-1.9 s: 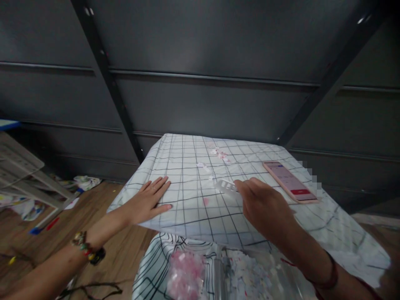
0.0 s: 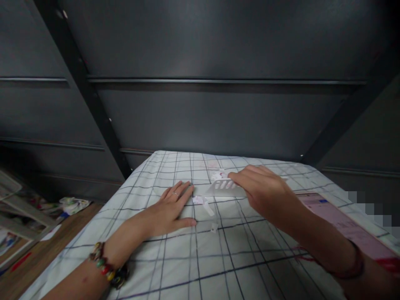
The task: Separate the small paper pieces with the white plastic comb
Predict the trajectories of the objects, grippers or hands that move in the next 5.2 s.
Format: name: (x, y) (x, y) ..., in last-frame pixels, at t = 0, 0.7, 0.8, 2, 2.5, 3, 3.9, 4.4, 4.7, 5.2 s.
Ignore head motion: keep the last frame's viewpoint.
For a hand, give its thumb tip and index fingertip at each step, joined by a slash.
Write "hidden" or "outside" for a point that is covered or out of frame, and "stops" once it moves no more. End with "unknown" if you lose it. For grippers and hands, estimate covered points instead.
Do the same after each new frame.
white plastic comb: (227, 189) (230, 200) (235, 207) (236, 202) (231, 205) (223, 208) (239, 207) (231, 211) (241, 219) (285, 297)
small white paper scraps: (211, 217) (211, 217) (211, 217) (211, 217) (211, 217) (211, 217) (214, 230) (217, 240) (234, 271) outside
small white paper square: (198, 200) (199, 210) (199, 212) (199, 218) (199, 218) (199, 218) (199, 218) (195, 226) stops
left hand: (197, 223)/(194, 188) (196, 223)/(200, 194) (195, 222)/(200, 195) (189, 220)/(197, 204) (188, 218)/(190, 208) (185, 209)/(184, 203) (187, 209)/(186, 205) (192, 224)/(194, 203) (195, 257)/(207, 198) outside/(231, 235)
right hand: (248, 179)/(230, 181) (249, 183)/(237, 194) (249, 186)/(241, 202) (249, 182)/(234, 189) (247, 189)/(232, 194) (253, 198)/(237, 210) (253, 191)/(240, 204) (252, 191)/(243, 208) (263, 202)/(250, 216) (338, 294)/(289, 297)

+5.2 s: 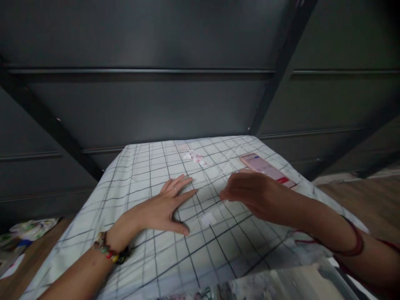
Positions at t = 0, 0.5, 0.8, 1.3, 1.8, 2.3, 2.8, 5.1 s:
white plastic comb: (219, 203) (290, 267) (294, 265) (192, 167) (199, 168) (203, 172) (207, 170) (220, 177)
small pink paper piece: (176, 180) (176, 180) (176, 180) (176, 180) (182, 183) (183, 194) stops
left hand: (189, 238)/(198, 192) (205, 267)/(225, 226) (204, 241)/(218, 209) (168, 198)/(162, 171) (171, 194)/(172, 179) (172, 194)/(173, 180) (173, 193)/(172, 181) (180, 195)/(182, 183)
right hand: (237, 192)/(221, 203) (322, 247)/(288, 249) (341, 245)/(298, 245) (201, 157)/(190, 161) (210, 157)/(201, 161) (209, 158)/(204, 166) (213, 157)/(208, 165) (220, 161)/(221, 170)

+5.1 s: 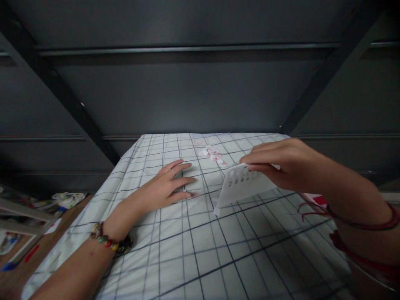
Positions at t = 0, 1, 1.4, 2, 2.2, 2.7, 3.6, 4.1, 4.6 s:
white plastic comb: (246, 184) (229, 181) (223, 175) (210, 173) (224, 171) (231, 170) (206, 178) (202, 181) (201, 183)
small pink paper piece: (196, 195) (196, 195) (189, 187) stops
left hand: (192, 196)/(195, 182) (188, 192)/(192, 180) (185, 189)/(188, 178) (180, 185)/(181, 177) (180, 185)/(182, 178) (186, 205)/(193, 175) (182, 198)/(179, 166) stops
right hand: (249, 163)/(248, 175) (240, 163)/(237, 175) (239, 160)/(232, 171) (232, 163)/(217, 170) (239, 161)/(225, 167) (244, 158)/(234, 167) (230, 169)/(219, 179) (229, 174)/(219, 186) (225, 174)/(215, 186)

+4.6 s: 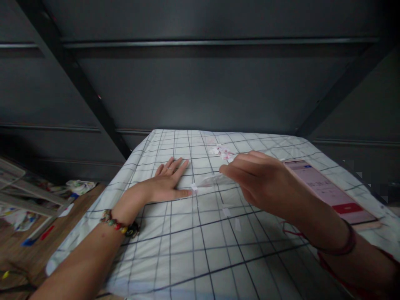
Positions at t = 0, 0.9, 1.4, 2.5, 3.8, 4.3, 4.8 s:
white plastic comb: (216, 179) (222, 179) (224, 193) (283, 222) (226, 172) (202, 171) (191, 195)
small white paper square: (194, 187) (201, 187) (202, 202) (244, 233) hidden hidden hidden
left hand: (194, 194)/(187, 162) (191, 188)/(186, 159) (192, 191)/(188, 159) (216, 247)/(226, 196) (181, 202)/(179, 162) (180, 208)/(177, 165) (163, 235)/(166, 183)
right hand: (243, 172)/(231, 183) (250, 171)/(236, 183) (250, 178)/(239, 191) (327, 220)/(293, 220) (245, 170)/(227, 168) (221, 167)/(205, 170) (216, 187)/(198, 190)

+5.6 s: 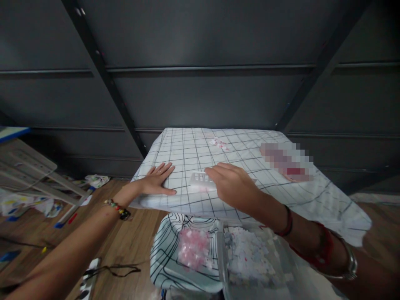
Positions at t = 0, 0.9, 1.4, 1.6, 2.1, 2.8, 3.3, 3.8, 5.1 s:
white plastic comb: (208, 180) (245, 147) (232, 129) (223, 128) (225, 141) (235, 142) (233, 144) stops
left hand: (176, 194)/(174, 168) (194, 171)/(188, 153) (210, 156)/(204, 146) (209, 157)/(202, 147) (208, 160)/(196, 147) (211, 160)/(204, 147) (211, 159)/(204, 147) (211, 159)/(204, 147) (211, 160)/(212, 151)
right hand: (219, 177)/(209, 180) (252, 136)/(244, 135) (234, 127)/(233, 122) (220, 128)/(220, 123) (232, 134)/(225, 136) (248, 134)/(237, 136) (245, 140)/(234, 140) stops

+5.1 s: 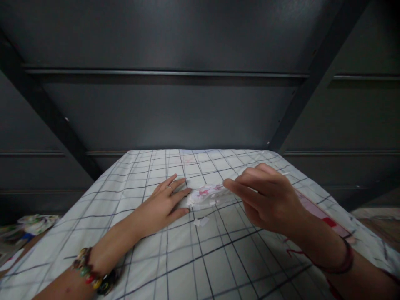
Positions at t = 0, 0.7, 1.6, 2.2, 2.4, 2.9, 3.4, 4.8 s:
white plastic comb: (220, 195) (224, 197) (223, 202) (224, 196) (224, 201) (210, 200) (209, 204) (220, 204)
left hand: (188, 209)/(191, 191) (186, 214)/(198, 211) (184, 210)/(193, 208) (184, 208)/(193, 206) (184, 207)/(192, 204) (179, 199)/(183, 196) stops
right hand: (247, 189)/(226, 188) (246, 189)/(228, 189) (247, 194)/(227, 195) (249, 188)/(231, 188) (248, 191)/(230, 191) (233, 193)/(216, 195) (225, 198)/(216, 200) (244, 194)/(228, 197)

